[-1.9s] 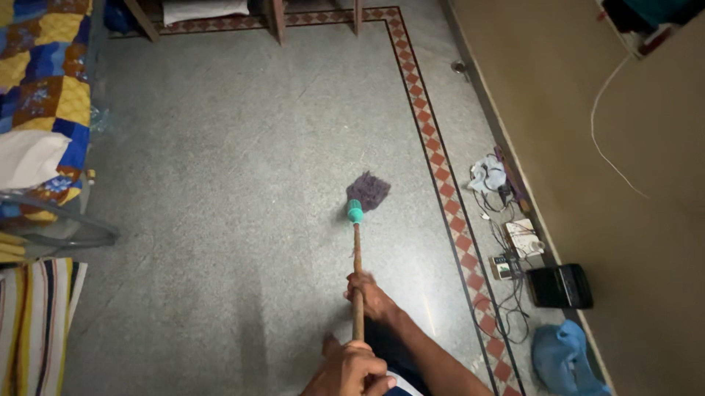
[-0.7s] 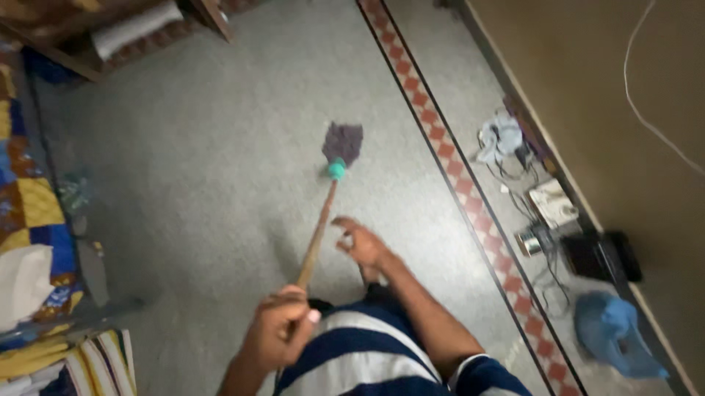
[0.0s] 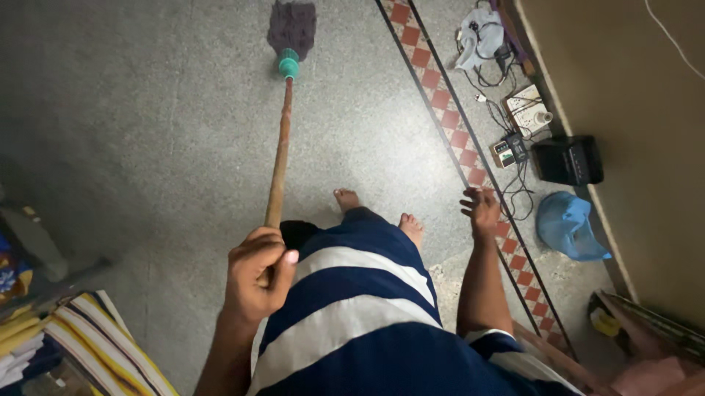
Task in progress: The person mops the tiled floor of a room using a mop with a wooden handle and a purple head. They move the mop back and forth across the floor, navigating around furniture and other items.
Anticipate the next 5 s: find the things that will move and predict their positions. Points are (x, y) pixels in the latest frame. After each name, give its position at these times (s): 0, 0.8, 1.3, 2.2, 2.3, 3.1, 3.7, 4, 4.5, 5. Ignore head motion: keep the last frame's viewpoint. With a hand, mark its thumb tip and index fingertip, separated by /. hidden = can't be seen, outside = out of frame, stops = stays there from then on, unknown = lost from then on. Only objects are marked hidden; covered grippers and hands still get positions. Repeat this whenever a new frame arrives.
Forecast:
wooden-handled mop with purple head: (285, 123) (267, 98) (121, 33) outside outside outside outside outside outside outside
left hand: (294, 247)/(276, 268) (295, 225)/(273, 246) (227, 176)/(205, 196) outside outside outside/(230, 17) outside/(258, 24) outside/(313, 9) outside/(303, 8) (329, 18)/(318, 34)
right hand: (480, 185)/(469, 187) (281, 163)/(282, 119) (187, 104)/(184, 101) outside outside (217, 19)/(215, 17) (247, 18)/(249, 18) (319, 4)/(320, 8) (304, 3)/(303, 1) (262, 47)/(264, 47)

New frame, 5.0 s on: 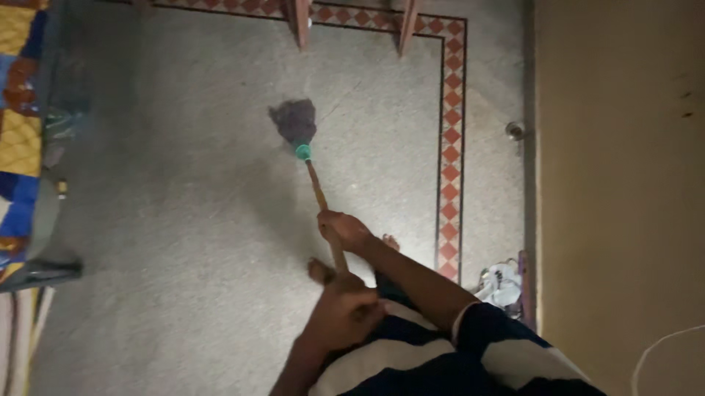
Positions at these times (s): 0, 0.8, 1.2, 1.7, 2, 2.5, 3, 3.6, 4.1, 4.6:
wooden-handled mop with purple head: (318, 191) (448, 226) (429, 236) (324, 235) (338, 241) (442, 269) (411, 270) (302, 303) (419, 338) (472, 389)
left hand: (386, 308)/(371, 313) (470, 349)/(437, 347) (437, 349)/(415, 354) (378, 377)/(353, 380) outside (423, 367)/(416, 375) (417, 395)/outside outside outside outside
right hand: (321, 229)/(322, 227) (422, 250)/(424, 251) (402, 261)/(404, 263) (325, 273)/(325, 271) (336, 283)/(341, 279) (406, 288)/(409, 282) (383, 291)/(386, 288) (309, 337)/(316, 329) (391, 351)/(400, 346) (426, 384)/(433, 387)

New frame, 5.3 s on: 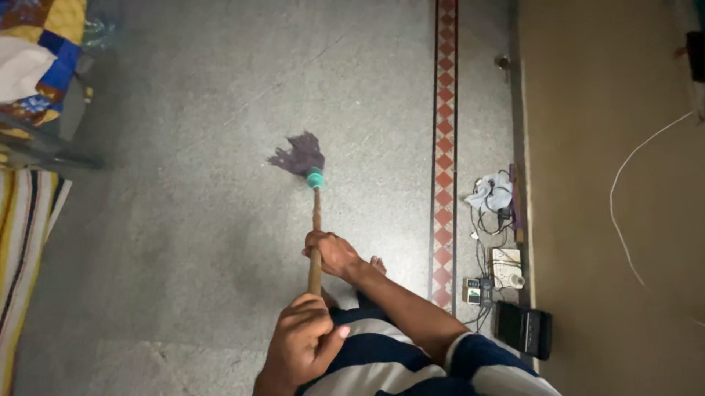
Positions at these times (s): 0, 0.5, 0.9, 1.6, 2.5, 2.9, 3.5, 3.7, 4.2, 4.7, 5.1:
wooden-handled mop with purple head: (316, 216) (301, 261) (299, 226) (334, 182) (433, 171) (340, 169) (311, 185) (373, 193) (452, 205) (346, 218) (235, 269)
left hand: (346, 325)/(318, 340) outside outside (354, 261)/(327, 271) (431, 240)/(408, 246) (350, 270)/(327, 277) (361, 319)/(338, 312) (414, 327)/(392, 315) (464, 317)/(438, 310) (375, 344)/(351, 346) outside
right hand: (305, 254)/(311, 250) (281, 302)/(288, 293) (284, 255)/(293, 250) (318, 213)/(323, 215) (409, 199)/(413, 204) (329, 211)/(334, 213) (314, 235)/(316, 233) (363, 237)/(370, 243) (425, 237)/(430, 239) (341, 247)/(346, 248) (267, 292)/(265, 289)

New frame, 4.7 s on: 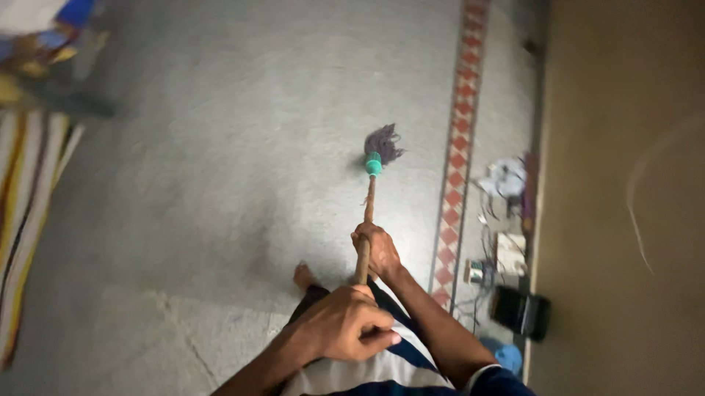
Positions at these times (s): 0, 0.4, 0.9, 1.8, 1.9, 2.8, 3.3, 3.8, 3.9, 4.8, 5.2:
wooden-handled mop with purple head: (369, 207) (251, 244) (337, 259) (443, 331) (414, 328) (380, 364) outside (346, 390) (315, 387) outside outside
left hand: (395, 341)/(370, 339) (322, 395)/(302, 393) outside outside outside outside outside outside outside outside outside
right hand: (354, 235)/(358, 237) (274, 271)/(272, 268) (343, 287)/(346, 287) (403, 338)/(411, 343) (380, 340)/(387, 341) (365, 380)/(372, 381) outside outside outside outside outside

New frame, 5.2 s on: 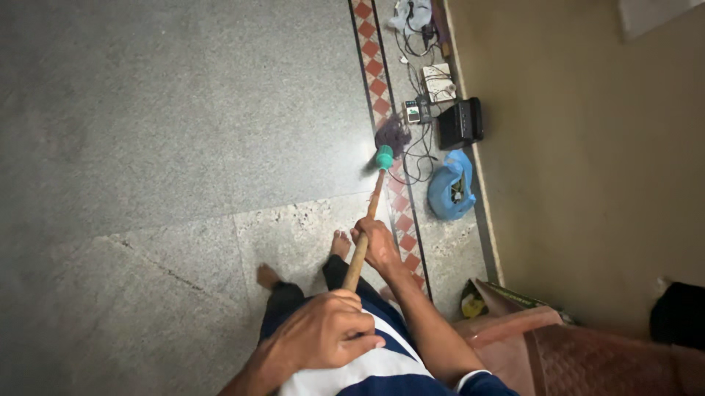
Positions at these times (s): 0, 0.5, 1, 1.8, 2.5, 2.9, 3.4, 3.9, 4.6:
wooden-handled mop with purple head: (373, 201) (225, 264) (185, 314) (374, 299) outside outside outside outside outside
left hand: (381, 347)/(355, 341) outside outside outside outside outside outside outside outside
right hand: (353, 233)/(360, 234) (234, 291)/(243, 289) (222, 336)/(234, 329) (356, 317)/(362, 317) outside/(218, 395) outside outside outside outside

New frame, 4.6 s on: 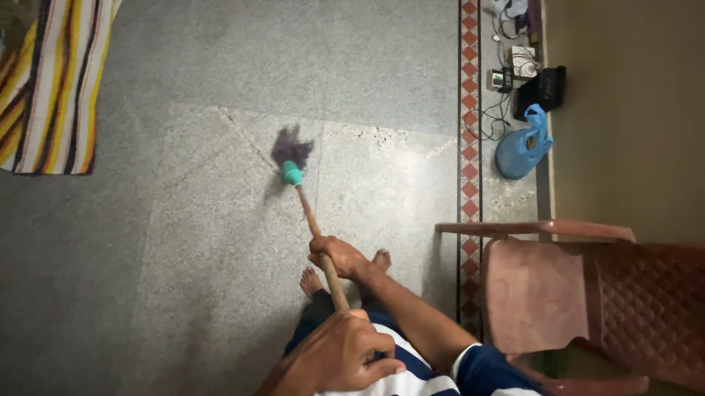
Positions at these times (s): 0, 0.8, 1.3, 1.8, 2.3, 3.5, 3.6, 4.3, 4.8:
wooden-handled mop with purple head: (310, 217) (467, 253) (418, 261) (316, 291) (391, 307) (315, 365) (299, 371) (364, 379) outside
left hand: (401, 374)/(383, 362) (499, 392)/(471, 380) outside outside outside outside outside outside outside
right hand: (310, 260)/(318, 258) (433, 269)/(436, 269) (387, 283)/(390, 281) (303, 321)/(309, 317) (362, 317)/(368, 315) (305, 394)/(310, 385) outside/(297, 390) (339, 380)/(344, 376) (408, 382)/(414, 383)

